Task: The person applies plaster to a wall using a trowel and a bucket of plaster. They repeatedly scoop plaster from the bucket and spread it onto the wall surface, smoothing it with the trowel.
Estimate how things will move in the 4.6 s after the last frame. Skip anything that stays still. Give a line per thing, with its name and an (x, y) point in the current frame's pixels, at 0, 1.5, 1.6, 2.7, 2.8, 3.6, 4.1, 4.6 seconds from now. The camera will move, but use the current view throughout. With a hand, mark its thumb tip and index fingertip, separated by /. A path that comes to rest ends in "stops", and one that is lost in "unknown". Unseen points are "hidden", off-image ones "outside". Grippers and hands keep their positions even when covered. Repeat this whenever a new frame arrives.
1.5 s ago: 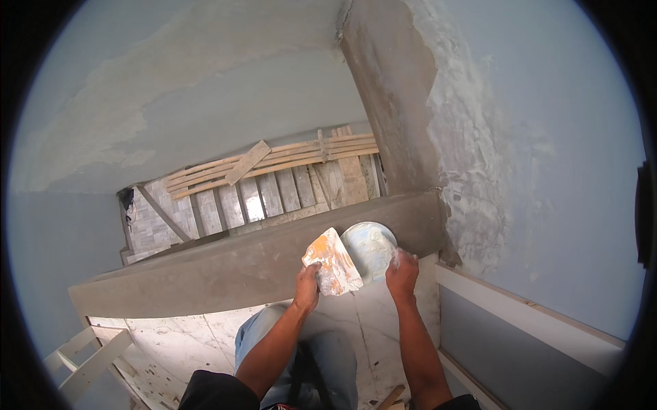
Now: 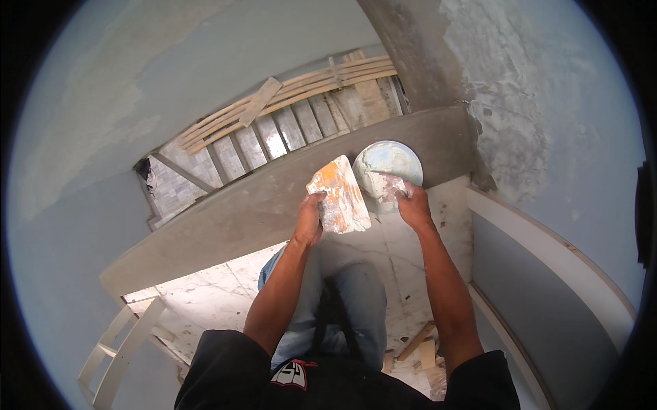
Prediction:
wide orange plastering scraper: (340, 195) (371, 196) (372, 197) (380, 207) (380, 206) (373, 193) (342, 196) (346, 164)
small plaster-covered putty knife: (387, 186) (412, 208) (412, 209) (429, 209) (434, 210) (423, 201) (393, 184) (393, 184)
left hand: (324, 194)/(330, 186) (356, 186)/(365, 186) (359, 185)/(368, 186) (369, 189)/(378, 186) (366, 188)/(376, 185) (356, 182)/(365, 179) (327, 189)/(338, 185) (327, 164)/(334, 155)
right hand: (396, 191)/(395, 183) (428, 219)/(426, 208) (428, 224)/(424, 213) (441, 204)/(432, 198) (445, 206)/(437, 200) (434, 221)/(430, 209) (400, 189)/(407, 173) (427, 126)/(428, 111)

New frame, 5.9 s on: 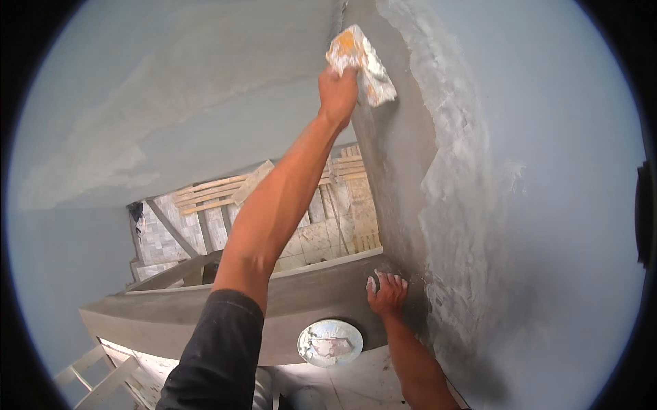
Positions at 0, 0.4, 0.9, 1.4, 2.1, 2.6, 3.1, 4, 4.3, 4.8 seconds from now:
wide orange plastering scraper: (360, 65) (379, 26) (404, 35) (445, 139) (383, 35) (439, 182) (434, 147) (436, 139) (389, 172) (431, 103)
left hand: (354, 69)/(358, 62) (374, 33)/(376, 35) (405, 54)/(402, 61) (435, 160)/(432, 144) (381, 37)/(383, 37) (420, 198)/(422, 182) (434, 170)/(428, 158) (428, 145)/(429, 146) (382, 165)/(386, 164) (417, 100)/(423, 102)

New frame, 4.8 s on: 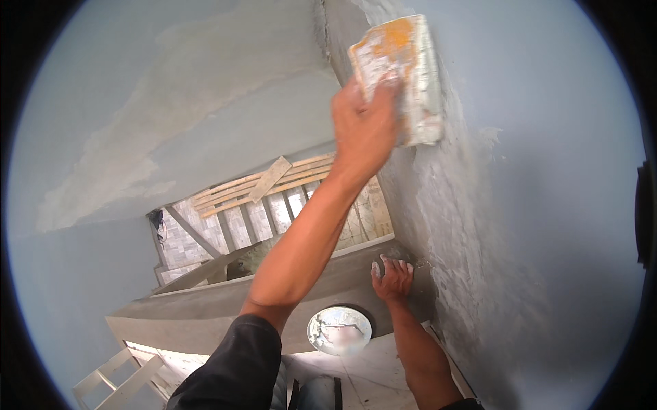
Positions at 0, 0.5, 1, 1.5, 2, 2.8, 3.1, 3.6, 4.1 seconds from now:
wide orange plastering scraper: (398, 80) (398, 126) (382, 122) (380, 145) (391, 156) (396, 179) (408, 76) (373, 124) (357, 61)
left hand: (381, 80)/(391, 80) (399, 153)/(398, 147) (381, 140)/(381, 135) (390, 165)/(391, 165) (396, 184)/(393, 173) (389, 172)/(394, 175) (387, 72)/(393, 69) (367, 120)/(371, 119) (359, 82)/(363, 72)

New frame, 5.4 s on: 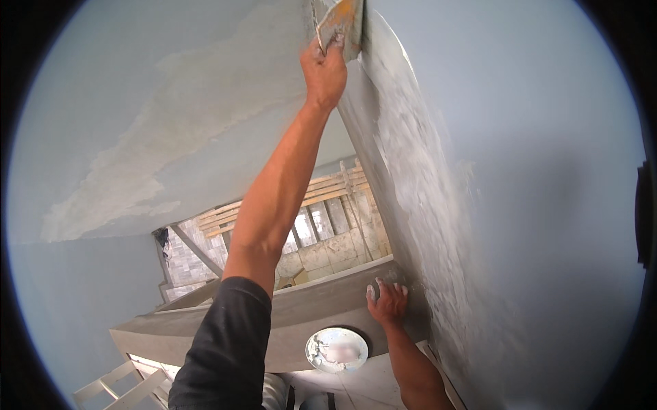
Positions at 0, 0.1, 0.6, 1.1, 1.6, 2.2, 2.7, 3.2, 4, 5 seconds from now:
wide orange plastering scraper: (342, 26) (358, 44) (334, 99) (360, 41) (311, 10) (361, 62) (312, 44) (364, 65) (324, 15) (354, 197)
left hand: (339, 40)/(346, 35) (351, 63)/(356, 56) (333, 121)/(337, 111) (363, 64)/(357, 53) (312, 18)/(314, 10) (357, 80)/(359, 68) (315, 59)/(316, 52) (358, 85)/(362, 74) (321, 21)/(325, 20) (354, 212)/(359, 206)

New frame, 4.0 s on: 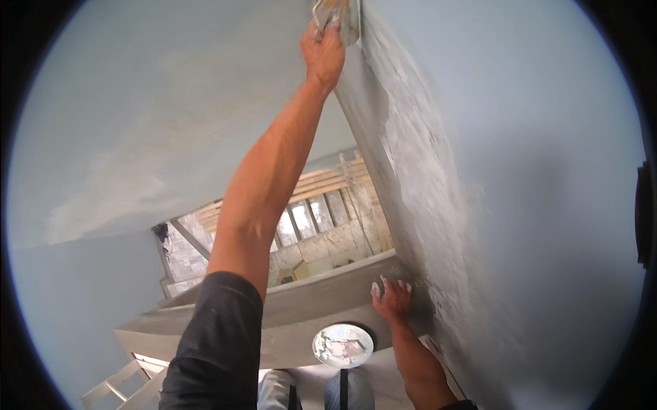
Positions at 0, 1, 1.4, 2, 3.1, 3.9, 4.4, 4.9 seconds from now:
wide orange plastering scraper: (337, 17) (363, 200) (365, 161) (318, 19) (253, 184) (242, 244) (286, 18) outside
left hand: (334, 24)/(337, 22) (364, 216)/(368, 209) (363, 167)/(368, 163) (325, 28)/(325, 22) (250, 201)/(256, 192) (238, 255)/(239, 243) (288, 31)/(287, 23) outside

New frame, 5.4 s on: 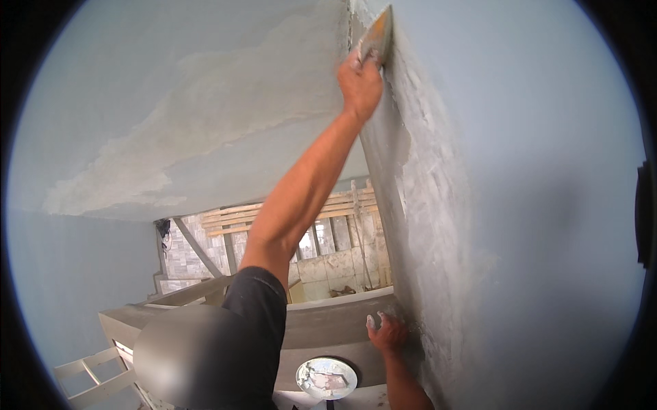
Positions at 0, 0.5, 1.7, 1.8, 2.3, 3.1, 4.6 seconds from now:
wide orange plastering scraper: (375, 40) (323, 32) outside outside (360, 20) (358, 36) (343, 51)
left hand: (370, 57)/(373, 49) (333, 44)/(331, 35) (336, 0)/outside (338, 0)/outside (360, 33)/(362, 24) (355, 43)/(353, 44) (337, 50)/(338, 46)

